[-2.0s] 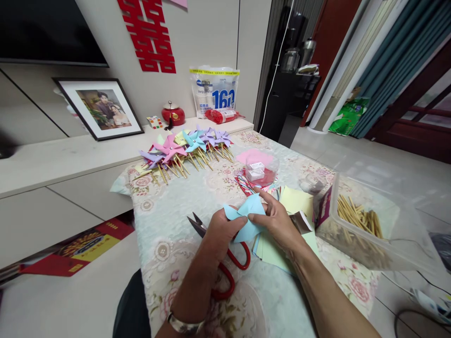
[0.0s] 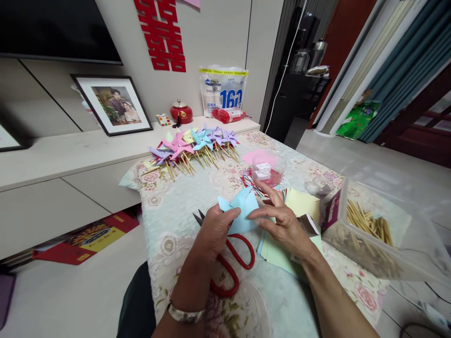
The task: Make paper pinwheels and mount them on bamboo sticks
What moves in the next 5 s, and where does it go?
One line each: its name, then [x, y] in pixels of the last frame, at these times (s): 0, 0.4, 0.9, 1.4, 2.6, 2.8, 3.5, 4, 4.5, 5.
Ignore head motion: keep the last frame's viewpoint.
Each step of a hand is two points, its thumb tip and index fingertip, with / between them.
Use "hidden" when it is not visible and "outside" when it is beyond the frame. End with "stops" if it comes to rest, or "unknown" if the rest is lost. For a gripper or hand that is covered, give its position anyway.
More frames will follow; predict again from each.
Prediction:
light blue paper pinwheel: [241, 209] [243, 211] [244, 213] [243, 212] [244, 213] [246, 215] [251, 229] [248, 230] [250, 228] [256, 212]
left hand: [244, 210]/[243, 207] [247, 212]/[244, 211] [252, 213]/[247, 215] [251, 213]/[248, 214] [248, 214]/[244, 215] [247, 217]/[244, 217] [251, 235]/[250, 232] [249, 237]/[251, 232] [253, 231]/[252, 226] [257, 215]/[254, 214]
right hand: [254, 219]/[247, 219] [252, 220]/[251, 223] [253, 219]/[253, 224] [255, 218]/[253, 222] [254, 218]/[255, 223] [261, 208]/[261, 196] [261, 234]/[247, 198] [260, 236]/[244, 201] [261, 234]/[246, 198] [259, 215]/[261, 182]

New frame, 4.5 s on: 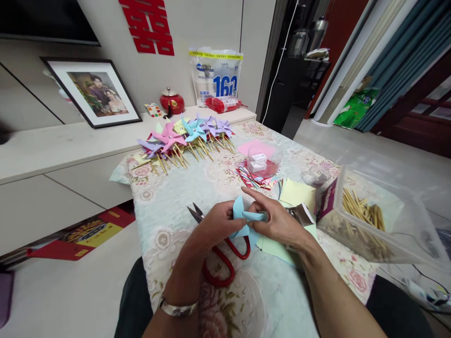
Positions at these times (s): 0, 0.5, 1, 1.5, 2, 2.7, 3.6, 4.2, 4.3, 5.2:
light blue paper pinwheel: [245, 220] [251, 204] [246, 204] [248, 210] [247, 208] [234, 203] [238, 205] stops
left hand: [248, 222]/[247, 218] [252, 207]/[249, 206] [247, 205]/[239, 213] [251, 210]/[243, 213] [253, 208]/[249, 206] [239, 202]/[237, 197] [245, 206]/[240, 208] stops
right hand: [256, 225]/[240, 190] [253, 207]/[256, 173] [252, 209]/[252, 177] [252, 211]/[252, 177] [252, 205]/[255, 175] [250, 211]/[244, 207] [247, 211]/[248, 215] [249, 213]/[248, 217] stops

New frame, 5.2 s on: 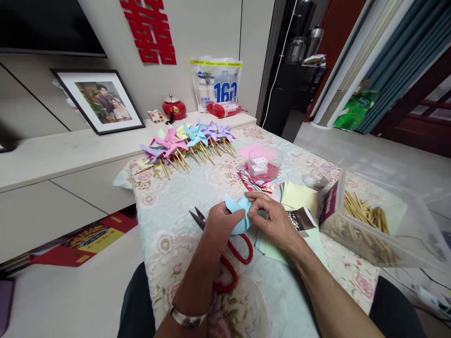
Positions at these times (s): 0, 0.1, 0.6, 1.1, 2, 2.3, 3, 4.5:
light blue paper pinwheel: [241, 210] [241, 210] [242, 211] [241, 210] [247, 212] [246, 208] [241, 201] [241, 201]
left hand: [250, 210]/[246, 211] [249, 210]/[246, 211] [250, 211]/[247, 210] [249, 210]/[245, 210] [253, 212]/[248, 212] [250, 209]/[246, 211] [246, 203]/[242, 202] [245, 201]/[242, 200]
right hand: [253, 215]/[251, 219] [253, 215]/[251, 219] [254, 215]/[253, 219] [253, 210]/[252, 212] [253, 214]/[256, 179] [262, 203]/[262, 182] [306, 226]/[295, 225] [299, 219]/[297, 224]

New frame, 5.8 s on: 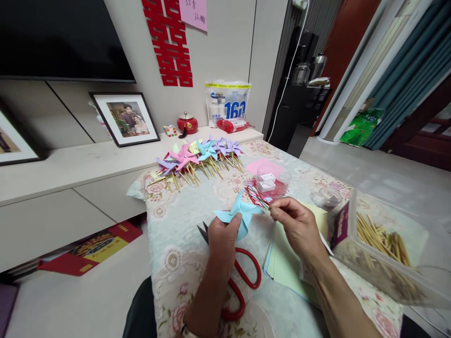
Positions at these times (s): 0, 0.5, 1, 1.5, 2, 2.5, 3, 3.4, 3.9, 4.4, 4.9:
light blue paper pinwheel: [240, 213] [247, 216] [249, 217] [249, 217] [250, 218] [251, 219] stops
small metal thumbtack: [269, 207] [250, 221] hidden hidden hidden hidden [256, 223] [256, 222] [256, 224] [256, 223] hidden
left hand: [241, 213]/[238, 213] [250, 218]/[249, 218] [254, 219]/[251, 219] [254, 219]/[252, 217] [256, 220]/[252, 219] [255, 221]/[253, 221] stops
right hand: [270, 209]/[271, 209] [254, 218]/[252, 225] [254, 218]/[253, 223] [256, 216]/[256, 224] [257, 218]/[258, 226] [257, 219]/[258, 225] [258, 222]/[261, 227] [258, 224]/[262, 228] [258, 225]/[263, 228] [256, 222]/[261, 223] [255, 225]/[256, 201]

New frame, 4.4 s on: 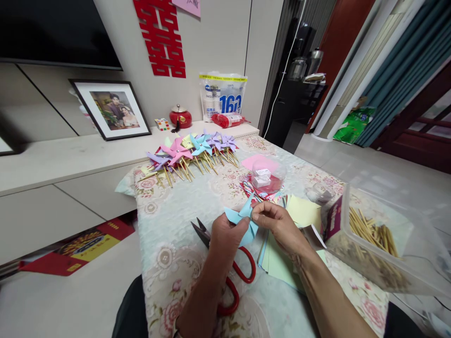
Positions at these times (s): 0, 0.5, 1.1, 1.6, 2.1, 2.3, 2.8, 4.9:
left hand: [251, 217]/[249, 217] [252, 218]/[251, 216] [251, 218]/[248, 220] [249, 220]/[244, 221] [249, 220]/[245, 220] [249, 220]/[246, 221] [252, 219]/[247, 218] [381, 234]/[379, 238]
right hand: [251, 217]/[256, 218] [250, 220]/[252, 196] [250, 220]/[251, 199] [249, 219]/[248, 201] [247, 218]/[246, 202] stops

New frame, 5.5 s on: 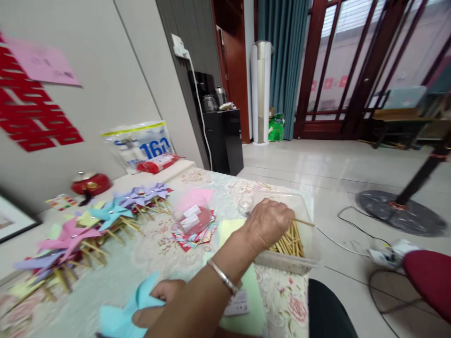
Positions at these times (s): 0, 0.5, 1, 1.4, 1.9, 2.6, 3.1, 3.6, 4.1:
light blue paper pinwheel: hidden [182, 253] [171, 269] [167, 285] [173, 285] [161, 297] [158, 303] [160, 299] [175, 286]
bamboo stick: [296, 221] [125, 311] [140, 312] [139, 309] [148, 305] [150, 305] [149, 307] [159, 304] [154, 306]
left hand: [290, 218]/[290, 223] [120, 279]/[121, 264] [131, 289]/[144, 265] [128, 293]/[149, 264] [136, 300]/[158, 267] [143, 300]/[165, 270] [143, 300]/[165, 271] [149, 302]/[174, 271] [157, 303]/[166, 276]

